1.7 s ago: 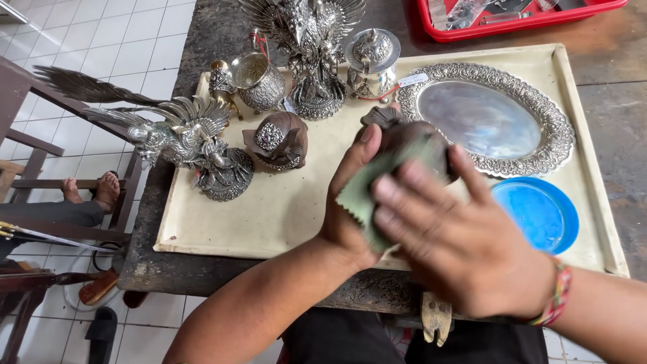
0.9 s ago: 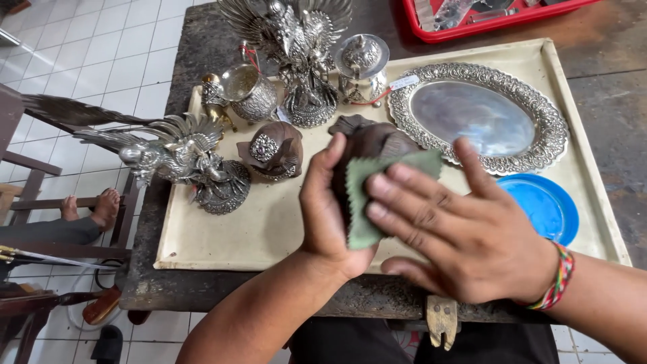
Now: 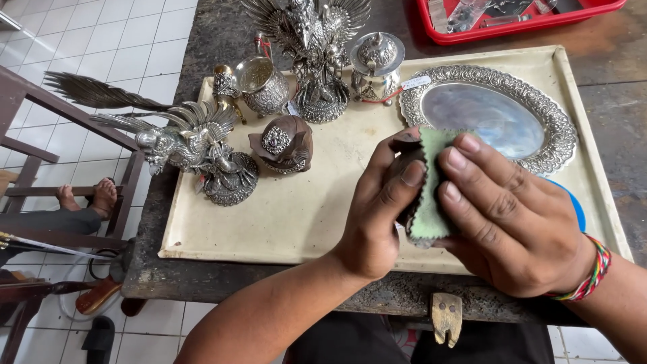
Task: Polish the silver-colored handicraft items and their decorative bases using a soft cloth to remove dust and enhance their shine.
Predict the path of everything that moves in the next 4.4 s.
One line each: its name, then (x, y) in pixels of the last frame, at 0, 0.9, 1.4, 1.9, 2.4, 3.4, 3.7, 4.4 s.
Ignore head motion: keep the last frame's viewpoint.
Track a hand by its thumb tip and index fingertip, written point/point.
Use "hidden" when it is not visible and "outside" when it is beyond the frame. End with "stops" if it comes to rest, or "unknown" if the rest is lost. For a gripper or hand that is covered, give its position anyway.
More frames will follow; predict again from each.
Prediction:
carved wooden ornament with silver trim: (409, 177) (403, 192) (413, 191) (387, 183) (387, 180) (418, 180) (417, 165) (419, 192)
green polishing cloth: (433, 184) (446, 186) (450, 176) (412, 175) (433, 181) (512, 99) (419, 192) (464, 188)
left hand: (414, 172)/(423, 139) (403, 153)/(421, 167) (394, 145)/(404, 161) (395, 155)/(426, 147) (439, 214)/(387, 122) (411, 205)/(394, 125) (435, 209)/(401, 125) (424, 203)/(416, 134)
right hand: (444, 244)/(441, 188) (446, 266)/(440, 174) (442, 244)/(456, 152) (403, 266)/(404, 177) (464, 206)/(430, 161) (543, 121)/(517, 98) (427, 245)/(406, 228) (515, 173)/(478, 153)

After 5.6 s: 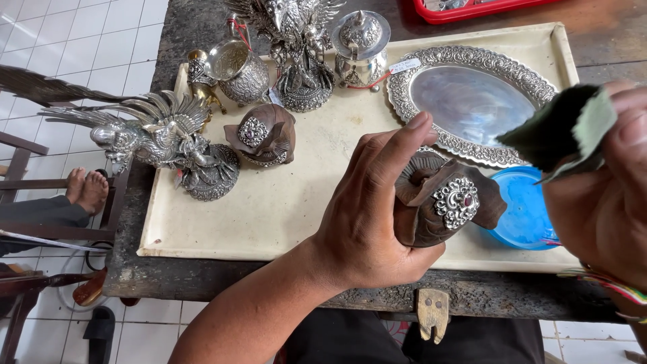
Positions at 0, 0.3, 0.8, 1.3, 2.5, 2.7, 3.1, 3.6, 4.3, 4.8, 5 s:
carved wooden ornament with silver trim: (440, 200) (437, 202) (436, 190) (442, 194) (412, 157) (419, 179) (397, 179) (398, 179) (401, 164) (394, 168) (396, 173)
green polishing cloth: (564, 131) (462, 236) (480, 243) (458, 213) (435, 157) (429, 155) (424, 174) (421, 175) (429, 157) (424, 171) (422, 178)
left hand: (447, 213)/(416, 131) (463, 222)/(419, 132) (445, 195)/(464, 169) (460, 203)/(462, 154) (439, 169)/(403, 101) (427, 172)/(420, 111) (428, 175)/(405, 109) (421, 172)/(403, 116) (423, 168)/(393, 106) (414, 171)/(388, 105) (419, 171)/(396, 111)
right hand: (626, 116)/(586, 121) (562, 221)/(487, 220) (483, 221)/(507, 195) (498, 185)/(489, 168) (441, 138)/(437, 115) (438, 105)/(436, 129) (431, 155)/(423, 116) (422, 150)/(420, 138) (427, 137)/(427, 139) (412, 147)/(408, 135) (413, 152)/(410, 128)

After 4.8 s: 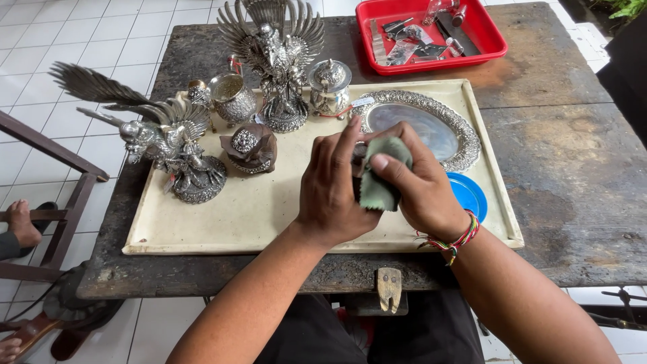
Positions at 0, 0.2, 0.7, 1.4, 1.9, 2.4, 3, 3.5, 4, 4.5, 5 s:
carved wooden ornament with silver trim: (360, 167) (362, 170) (364, 163) (357, 155) (372, 158) (373, 160) (372, 166) (388, 158) (370, 160) (370, 155) (365, 157)
left hand: (375, 172)/(355, 118) (378, 172)/(360, 122) (383, 171)/(356, 119) (375, 173)/(352, 110) (391, 175)/(354, 108) (378, 169)/(359, 116) (388, 165)/(386, 125) (393, 176)/(375, 118) (378, 179)/(360, 110) (384, 161)/(358, 110) (377, 163)/(355, 107)
right hand: (373, 155)/(370, 149) (373, 160)/(371, 145) (369, 161)/(373, 146) (369, 158)/(379, 147) (366, 176)/(372, 140) (371, 177)/(378, 143) (381, 152)/(385, 149) (379, 167)/(383, 143) (387, 136)/(363, 126) (393, 131)/(381, 134) (397, 133)/(384, 114)

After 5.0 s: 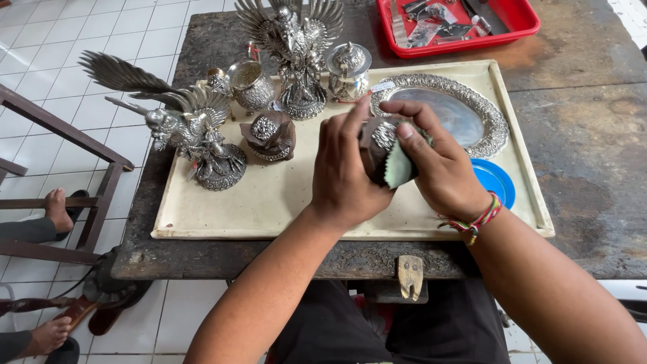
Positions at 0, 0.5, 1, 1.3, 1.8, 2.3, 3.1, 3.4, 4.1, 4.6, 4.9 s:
carved wooden ornament with silver trim: (377, 148) (391, 152) (363, 141) (348, 130) (365, 143) (353, 131) (355, 138) (356, 139) (348, 135) (361, 138) (344, 132)
green polishing cloth: (401, 162) (406, 157) (372, 125) (361, 127) (371, 127) (358, 121) (359, 123) (360, 124) (351, 124) (367, 122) (357, 123)
left hand: (390, 154)/(366, 95) (406, 174)/(385, 112) (386, 148)/(353, 92) (380, 149)/(332, 84) (380, 150)/(356, 94) (369, 143)/(342, 86) (367, 133)/(342, 85) (373, 142)/(344, 90) (351, 117)/(333, 84) (379, 138)/(346, 93) (360, 119)/(330, 85)
right hand: (412, 122)/(398, 102) (414, 123)/(429, 123) (373, 156)/(369, 104) (361, 172)/(361, 116) (369, 156)/(366, 101) (357, 157)/(358, 120) (352, 177)/(362, 111) (346, 172)/(364, 99) (344, 183)/(353, 118) (352, 168)/(366, 103) (349, 185)/(358, 117)

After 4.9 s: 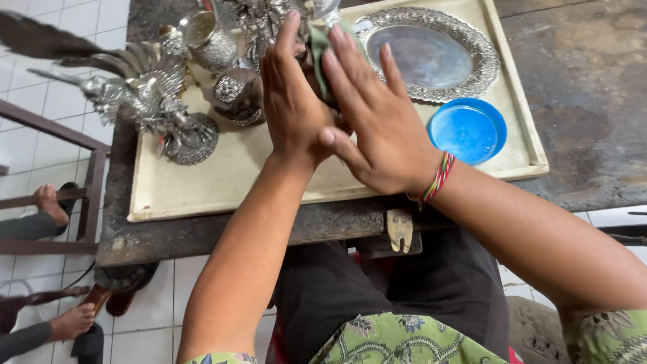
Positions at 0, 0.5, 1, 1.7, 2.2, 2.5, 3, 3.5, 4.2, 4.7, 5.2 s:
carved wooden ornament with silver trim: (313, 76) (341, 85) (320, 82) (321, 88) (333, 92) (338, 96) (363, 99) (361, 97) (364, 103) (374, 108) (366, 109)
green polishing cloth: (322, 61) (347, 68) (326, 66) (332, 70) (358, 78) (371, 91) (413, 65) (418, 76) (396, 106) (404, 108) (394, 117)
left hand: (330, 59)/(288, 19) (355, 91)/(321, 28) (352, 86)/(293, 24) (356, 106)/(298, 34) (369, 110)/(301, 39) (357, 96)/(309, 31) (376, 97)/(332, 49) (382, 102)/(331, 49) (373, 105)/(348, 55) (381, 103)/(360, 62) (381, 112)/(364, 62)
right hand: (322, 133)/(324, 54) (341, 108)/(341, 43) (334, 119)/(331, 59) (336, 113)/(332, 43) (352, 113)/(350, 50) (379, 94)/(361, 66) (433, 62)/(398, 52) (441, 75)/(401, 50) (393, 119)/(368, 41) (400, 128)/(369, 65) (413, 118)/(368, 37)

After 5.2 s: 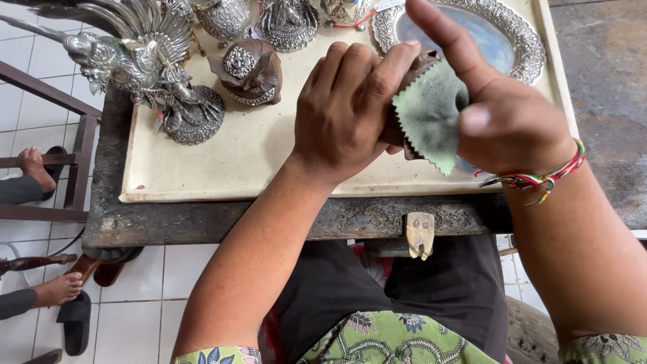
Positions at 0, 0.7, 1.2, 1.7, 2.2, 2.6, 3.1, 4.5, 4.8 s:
carved wooden ornament with silver trim: (402, 101) (407, 80) (420, 75) (435, 69) (406, 83) (404, 72) (398, 116) (415, 107) (412, 103)
green polishing cloth: (433, 113) (431, 117) (424, 123) (422, 124) (440, 117) (427, 111) (436, 113) (579, 24) (461, 129)
left hand: (419, 107)/(407, 45) (422, 92)/(406, 45) (425, 103)/(411, 50) (428, 105)/(413, 48) (430, 93)/(411, 44) (429, 89)/(411, 47) (434, 111)/(418, 49) (430, 114)/(401, 46) (416, 95)/(401, 49)
right hand: (463, 119)/(411, 15) (445, 131)/(410, 49) (436, 133)/(415, 67) (435, 132)/(417, 62) (451, 128)/(420, 57) (445, 116)/(411, 52) (454, 107)/(427, 69) (593, 26)/outside (455, 130)/(471, 98)

